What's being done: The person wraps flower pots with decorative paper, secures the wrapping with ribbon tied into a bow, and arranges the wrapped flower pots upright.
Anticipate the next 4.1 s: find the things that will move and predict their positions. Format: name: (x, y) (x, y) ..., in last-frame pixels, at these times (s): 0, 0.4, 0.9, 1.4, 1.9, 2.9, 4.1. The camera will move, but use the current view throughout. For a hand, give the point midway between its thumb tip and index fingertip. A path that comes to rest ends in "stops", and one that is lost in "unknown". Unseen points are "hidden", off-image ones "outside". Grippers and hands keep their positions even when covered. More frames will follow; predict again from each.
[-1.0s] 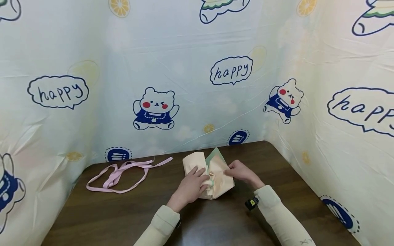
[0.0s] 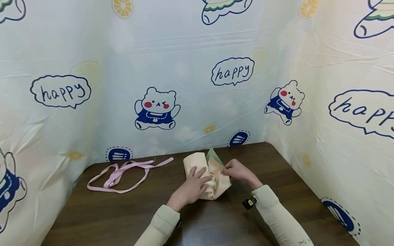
right hand: (216, 175) (217, 172) (217, 169) (216, 166) (212, 163) (203, 169) (208, 175)

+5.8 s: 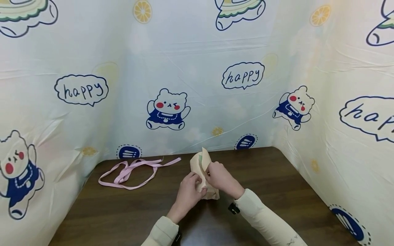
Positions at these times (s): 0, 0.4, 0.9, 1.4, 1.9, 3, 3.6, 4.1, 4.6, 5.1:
left hand: (199, 187) (199, 187) (196, 188) (194, 186) (190, 184) (187, 187) (187, 186) (186, 187) (171, 171) (156, 165)
right hand: (201, 177) (198, 178) (203, 175) (200, 176) (196, 177) (189, 184) stops

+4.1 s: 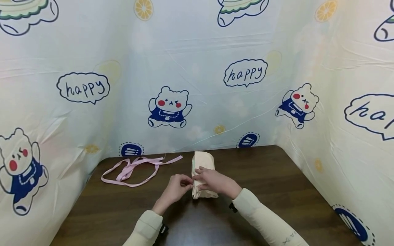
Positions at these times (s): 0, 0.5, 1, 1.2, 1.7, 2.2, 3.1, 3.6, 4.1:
pink ribbon: (132, 169) (132, 169) (133, 168) (133, 168) (137, 169) (154, 164) stops
left hand: (188, 185) (172, 170) (158, 163) (157, 165) (171, 150) (194, 144) (183, 168) (190, 170) (201, 182)
right hand: (189, 185) (190, 184) (190, 184) (190, 184) (190, 184) (190, 183) (190, 184) (194, 184) (198, 186)

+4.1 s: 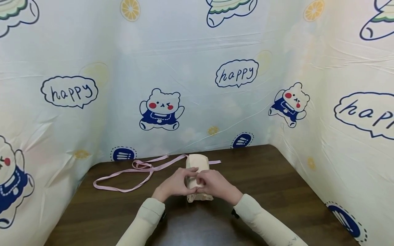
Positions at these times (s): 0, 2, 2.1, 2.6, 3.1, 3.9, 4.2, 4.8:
pink ribbon: (147, 169) (179, 167) (179, 166) (215, 170) (215, 169) (217, 166) stops
right hand: (191, 189) (250, 161) (233, 160) (225, 171) unknown

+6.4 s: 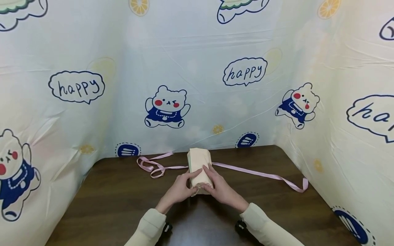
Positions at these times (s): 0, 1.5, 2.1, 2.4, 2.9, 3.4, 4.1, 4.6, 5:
left hand: (194, 178) (194, 169) (196, 180) (195, 179) (186, 174) (163, 165) (140, 164) (143, 166) (143, 166)
right hand: (196, 175) (195, 166) (196, 177) (197, 177) (196, 178) (193, 179) stops

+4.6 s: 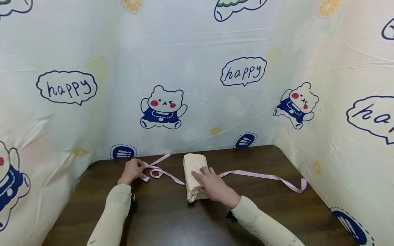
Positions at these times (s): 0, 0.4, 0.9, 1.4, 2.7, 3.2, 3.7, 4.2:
pink ribbon: (224, 174) (225, 174) (225, 175) (225, 176) (226, 177) (227, 177) (228, 176) (240, 175)
left hand: (139, 168) (139, 168) (152, 150) (188, 146) (185, 179) (191, 184) (194, 185) (196, 185)
right hand: (188, 182) (188, 181) (188, 181) (188, 182) (188, 182) (191, 182) (193, 183) (200, 169)

